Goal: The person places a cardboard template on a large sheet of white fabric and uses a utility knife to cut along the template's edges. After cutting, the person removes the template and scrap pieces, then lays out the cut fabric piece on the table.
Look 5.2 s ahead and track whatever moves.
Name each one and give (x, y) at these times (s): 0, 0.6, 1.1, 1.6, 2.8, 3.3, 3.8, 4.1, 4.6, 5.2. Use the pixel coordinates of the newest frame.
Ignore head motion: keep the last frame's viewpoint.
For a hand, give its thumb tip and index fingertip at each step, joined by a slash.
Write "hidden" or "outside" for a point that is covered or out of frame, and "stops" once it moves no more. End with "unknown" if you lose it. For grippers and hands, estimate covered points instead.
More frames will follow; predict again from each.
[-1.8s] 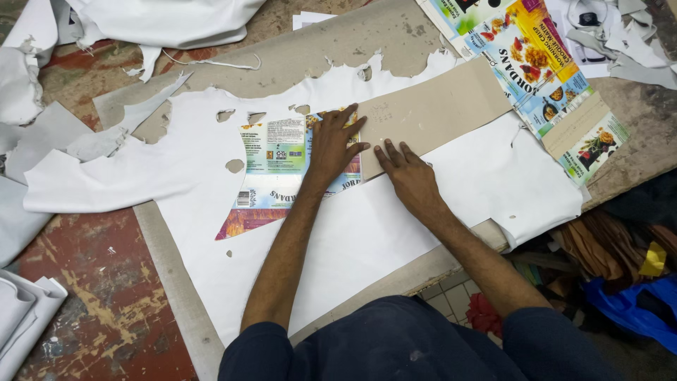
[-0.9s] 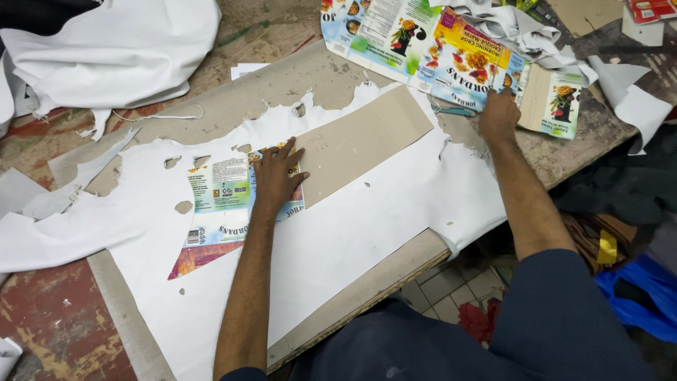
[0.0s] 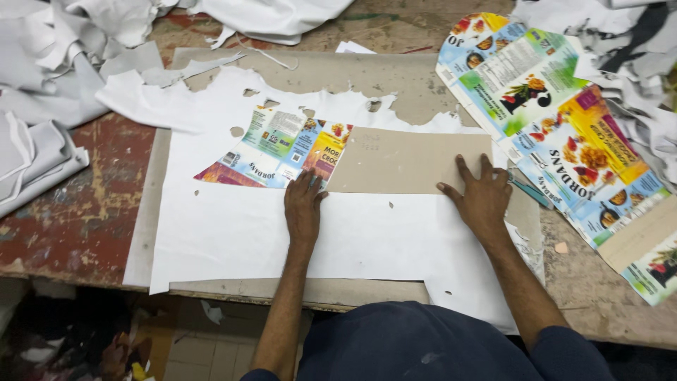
long brown and printed cardboard template: (347, 160) (343, 165) (346, 166) (344, 164) (340, 164) (338, 161) (341, 164) (338, 163) (335, 159) (327, 160)
left hand: (322, 193)/(319, 176) (343, 198)/(326, 178) (355, 194)/(329, 171) (339, 176)/(327, 168) (329, 184)/(316, 159) (327, 175)/(335, 131) (324, 179)/(350, 138) (325, 179)/(349, 140) (325, 174)/(349, 137) (318, 173)/(343, 133)
right hand: (439, 187)/(459, 158) (446, 188)/(473, 159) (449, 192)/(483, 155) (447, 190)/(478, 159) (447, 191)/(477, 158) (446, 190)/(474, 157) (448, 192)/(477, 159) (449, 192)/(476, 161) (465, 190)/(480, 164) (479, 196)/(483, 174)

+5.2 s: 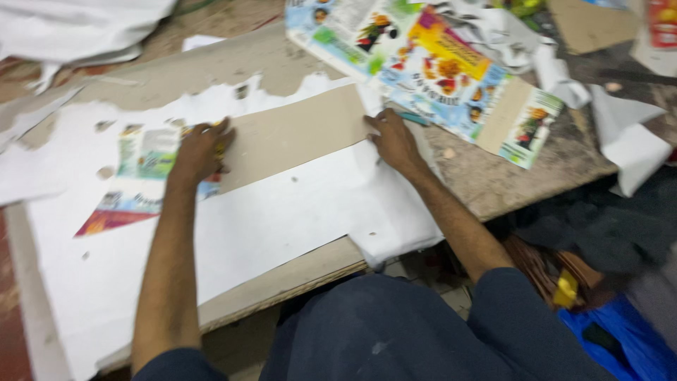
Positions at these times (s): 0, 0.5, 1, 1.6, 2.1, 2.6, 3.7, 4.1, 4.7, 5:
long pointed grey-white fabric piece: (626, 135) (627, 127) (498, 162) (310, 292) (197, 346) (211, 350) (141, 257) (150, 246) stops
left hand: (224, 172)/(231, 124) (253, 193)/(254, 161) (407, 268)/(424, 243) (188, 338)/(189, 328) (156, 361)/(170, 349) outside (70, 275)/(59, 271) (77, 272)/(65, 272) stops
right hand: (374, 136)/(370, 116) (578, 150)/(587, 132) (479, 209)/(451, 189) (377, 325)/(377, 308) (306, 363)/(298, 341) (385, 317)/(394, 304) (334, 209)/(329, 197) (337, 195)/(330, 183) stops

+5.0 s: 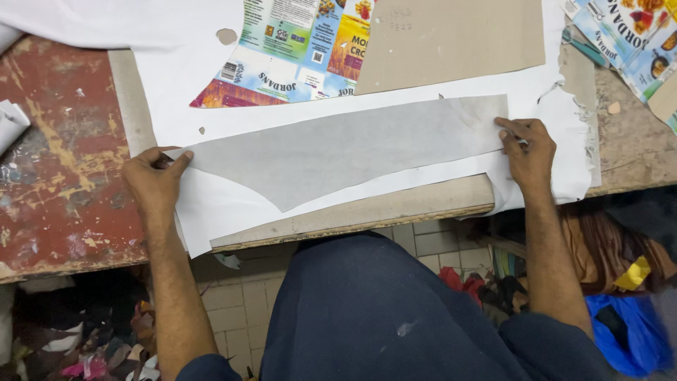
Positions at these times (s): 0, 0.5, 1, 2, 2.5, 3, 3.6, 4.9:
long pointed grey-white fabric piece: (341, 150) (344, 149) (361, 147) (346, 149) (332, 148) (314, 143) (326, 136) (319, 132)
teal utility knife: (587, 51) (587, 51) (587, 51) (587, 51) (587, 51) (587, 51) (587, 51) (525, 128)
left hand: (186, 156)/(174, 157) (192, 152)/(179, 150) (167, 151)/(161, 149) (172, 148)/(149, 140) (454, 132)/(464, 119) (470, 133)/(465, 112) (477, 136)/(480, 118) (503, 148)/(510, 106)
right hand: (499, 133)/(497, 118) (499, 143)/(502, 125) (492, 151)/(495, 134) (501, 142)/(504, 124) (511, 140)/(512, 122) (457, 181)/(453, 165) (533, 142)/(531, 129) (531, 139)/(540, 110)

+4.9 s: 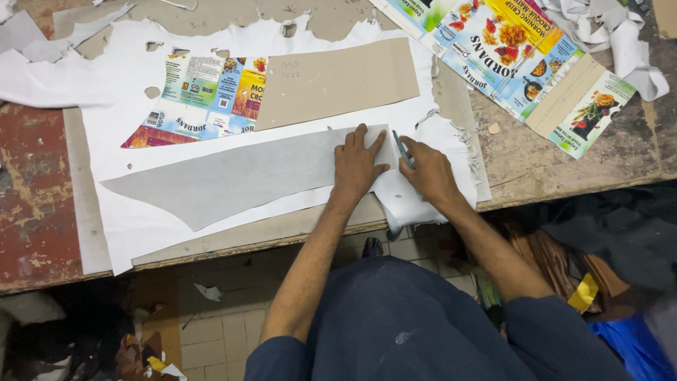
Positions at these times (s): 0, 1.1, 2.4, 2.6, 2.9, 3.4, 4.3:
teal utility knife: (403, 150) (406, 187) (82, 176) (80, 176) (122, 159) (223, 138) (366, 113)
left hand: (387, 170)/(383, 132) (384, 166)/(374, 123) (153, 182)/(92, 186) (151, 182)/(85, 186) (153, 177)/(86, 179) (154, 182)/(85, 180) (148, 182)/(85, 181)
right hand: (401, 159)/(403, 133) (402, 198)/(397, 178) (89, 179)/(63, 180) (89, 174)/(67, 175) (129, 164)/(105, 163) (228, 141)/(208, 142) (374, 121)/(348, 113)

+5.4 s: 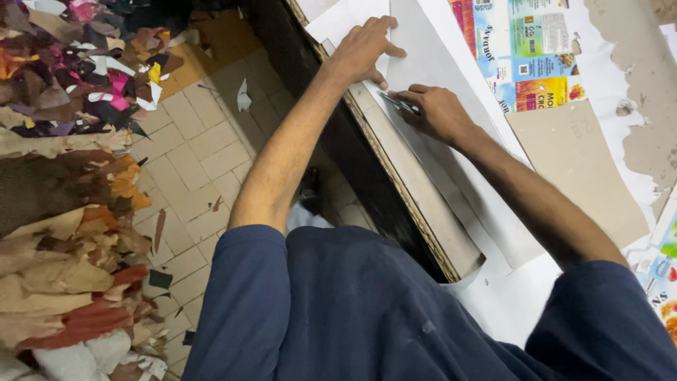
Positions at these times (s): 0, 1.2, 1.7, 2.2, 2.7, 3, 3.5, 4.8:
teal utility knife: (401, 104) (492, 203) (518, 251) (539, 293) (549, 267) (466, 188) outside (426, 40)
right hand: (404, 117)/(392, 97) (491, 214)/(479, 189) (515, 263)/(506, 234) (537, 304)/(528, 274) (551, 288)/(544, 262) (463, 200)/(468, 179) outside (416, 49)/(425, 21)

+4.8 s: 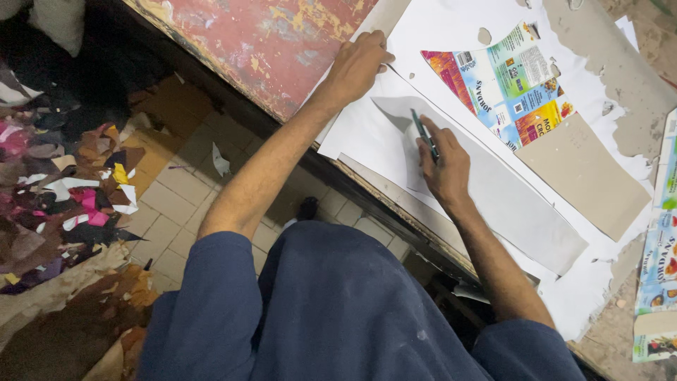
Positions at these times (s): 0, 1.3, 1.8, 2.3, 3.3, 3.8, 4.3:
long pointed grey-white fabric piece: (487, 185) (487, 185) (487, 185) (487, 185) (504, 230) (526, 265) (552, 277)
teal utility knife: (425, 135) (410, 129) (405, 124) (407, 220) (617, 337) (596, 297) (676, 313)
left hand: (382, 64)/(390, 57) (388, 65)/(385, 69) (387, 61)/(383, 65) (384, 62)/(382, 64) (606, 269)/(598, 255) (589, 273)/(592, 259) (539, 227)/(523, 202)
right hand: (417, 144)/(420, 118) (406, 138)/(407, 114) (402, 135)/(400, 116) (402, 217)/(406, 197) (601, 329)/(612, 321) (583, 295)/(589, 293) (651, 322)/(656, 312)

